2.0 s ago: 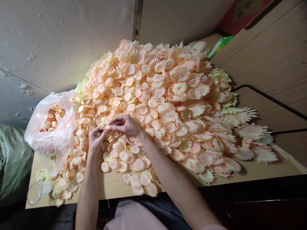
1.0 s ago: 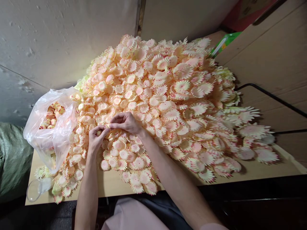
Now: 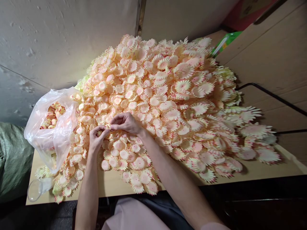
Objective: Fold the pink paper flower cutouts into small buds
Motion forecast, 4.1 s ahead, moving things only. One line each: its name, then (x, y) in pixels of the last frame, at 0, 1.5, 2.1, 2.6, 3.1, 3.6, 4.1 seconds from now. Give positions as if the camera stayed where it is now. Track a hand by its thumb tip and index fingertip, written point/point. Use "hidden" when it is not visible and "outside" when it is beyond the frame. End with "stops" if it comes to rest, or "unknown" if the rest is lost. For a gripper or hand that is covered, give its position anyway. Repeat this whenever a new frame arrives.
small pink paper flower cutout: (109, 127) (103, 129) (104, 129) (103, 130) (100, 130) (100, 126) (97, 126)
left hand: (109, 129)/(107, 132) (104, 128)/(103, 130) (105, 129)/(105, 131) (104, 130)/(104, 132) (101, 131)/(99, 130) (100, 125)/(99, 126) (98, 124)/(97, 127)
right hand: (112, 128)/(111, 125) (111, 123)/(115, 120) (113, 122)/(115, 119) (111, 122)/(114, 120) (114, 119)/(116, 118) (107, 125)/(110, 123) (135, 203)/(119, 175)

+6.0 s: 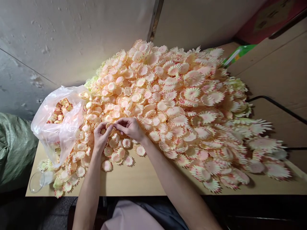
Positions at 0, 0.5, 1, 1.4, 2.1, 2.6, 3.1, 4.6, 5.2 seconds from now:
left hand: (112, 125)/(110, 127) (111, 125)/(109, 132) (113, 126)/(109, 132) (113, 126)/(109, 132) (113, 126)/(109, 132) (112, 125)/(105, 124) (112, 125)/(110, 125) (112, 128)/(108, 122) (113, 127)/(109, 122)

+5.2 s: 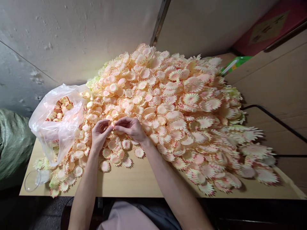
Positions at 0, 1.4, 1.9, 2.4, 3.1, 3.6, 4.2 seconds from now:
left hand: (113, 128)/(109, 122) (113, 128)/(113, 128) (113, 128)/(113, 128) (111, 126)/(112, 128) (111, 127)/(111, 129) (108, 124)/(109, 125) (113, 127)/(111, 128)
right hand: (116, 130)/(116, 124) (115, 133)/(114, 124) (115, 134)/(113, 125) (114, 128)/(115, 124) (119, 121)/(121, 120) (121, 122)/(116, 124) (118, 123)/(117, 122)

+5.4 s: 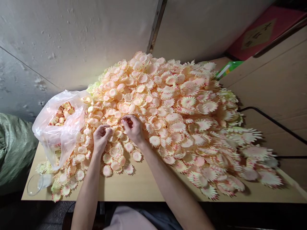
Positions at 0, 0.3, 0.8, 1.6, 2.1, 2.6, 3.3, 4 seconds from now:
right hand: (124, 121)/(122, 120) (125, 124)/(118, 127) (114, 133)/(114, 132) (115, 131)/(117, 132) (117, 125)/(122, 129) (115, 131)/(116, 134) stops

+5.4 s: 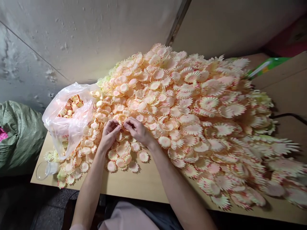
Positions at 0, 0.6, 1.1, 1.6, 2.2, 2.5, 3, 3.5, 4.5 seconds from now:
left hand: (120, 127)/(117, 124) (118, 125)/(117, 131) (121, 127)/(120, 129) (120, 125)/(118, 135) (120, 126)/(117, 122) (124, 128)/(119, 123) (122, 127)/(119, 126) (120, 125)/(120, 124) (123, 129)/(122, 121)
right hand: (124, 124)/(125, 128) (124, 124)/(125, 126) (121, 131)/(131, 132) (121, 130)/(118, 129) (124, 125)/(130, 124) (124, 126)/(123, 122) (125, 127)/(120, 123) (125, 124)/(127, 122) (125, 125)/(123, 126)

